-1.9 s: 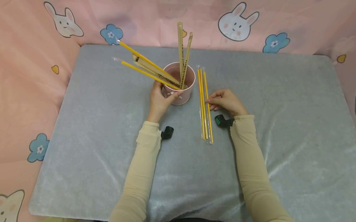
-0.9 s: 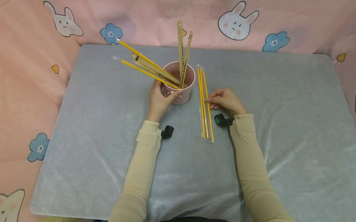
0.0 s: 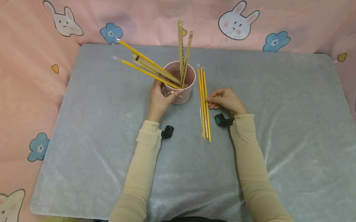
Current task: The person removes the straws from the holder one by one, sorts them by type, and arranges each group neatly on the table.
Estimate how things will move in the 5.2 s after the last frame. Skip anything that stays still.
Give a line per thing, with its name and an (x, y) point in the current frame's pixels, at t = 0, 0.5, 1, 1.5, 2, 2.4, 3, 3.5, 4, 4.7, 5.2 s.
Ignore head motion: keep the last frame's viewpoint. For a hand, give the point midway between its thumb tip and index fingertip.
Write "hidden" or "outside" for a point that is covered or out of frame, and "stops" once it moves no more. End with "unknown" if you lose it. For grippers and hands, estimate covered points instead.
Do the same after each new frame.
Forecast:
yellow straw in clear wrapper: (149, 62) (149, 62) (149, 62) (149, 62) (149, 62) (150, 61) (153, 60) (153, 57) (174, 47) (206, 50) (226, 63)
right hand: (211, 101) (211, 98) (209, 93) (189, 75) (170, 69) (166, 67) (167, 68) (167, 67) (180, 60) (200, 61) (212, 68)

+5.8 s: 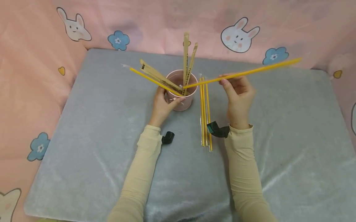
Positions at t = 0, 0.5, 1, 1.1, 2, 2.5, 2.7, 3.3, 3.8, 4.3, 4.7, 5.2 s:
yellow straw in clear wrapper: (241, 74) (258, 71) (269, 67) (268, 67) (250, 71) (231, 91) (226, 96) (216, 108) (214, 113) stops
right hand: (226, 78) (243, 74) (255, 73) (255, 73) (247, 76) (232, 92) (228, 96) (220, 108) (217, 112) stops

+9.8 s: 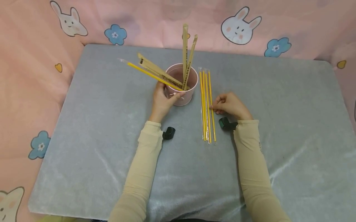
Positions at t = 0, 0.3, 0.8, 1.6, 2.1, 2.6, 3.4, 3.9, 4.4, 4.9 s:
yellow straw in clear wrapper: (154, 76) (154, 76) (154, 76) (154, 76) (154, 76) (157, 79) (178, 63) (218, 62) (234, 61) (258, 59)
right hand: (217, 108) (216, 104) (210, 95) (178, 84) (174, 86) (175, 88) (182, 82) (203, 78) (219, 73) (238, 68)

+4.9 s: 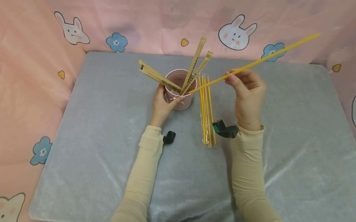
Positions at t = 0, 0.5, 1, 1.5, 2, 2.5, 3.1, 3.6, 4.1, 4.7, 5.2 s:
yellow straw in clear wrapper: (252, 65) (266, 63) (264, 61) (246, 74) (230, 90) (226, 96) (220, 103) (217, 109) stops
right hand: (234, 73) (244, 72) (250, 76) (243, 85) (232, 95) (228, 98) (224, 103) (220, 108) stops

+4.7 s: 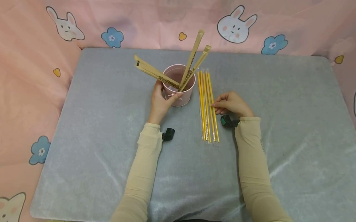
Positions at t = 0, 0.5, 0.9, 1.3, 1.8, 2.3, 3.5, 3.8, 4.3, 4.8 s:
straw in brown paper wrapper: (195, 68) (195, 68) (195, 68) (195, 68) (195, 68) (195, 68) (195, 69) (194, 69) (201, 70) (209, 75)
right hand: (216, 106) (218, 105) (218, 105) (218, 105) (218, 105) (219, 101) (201, 70) (198, 69) (204, 70) (216, 72)

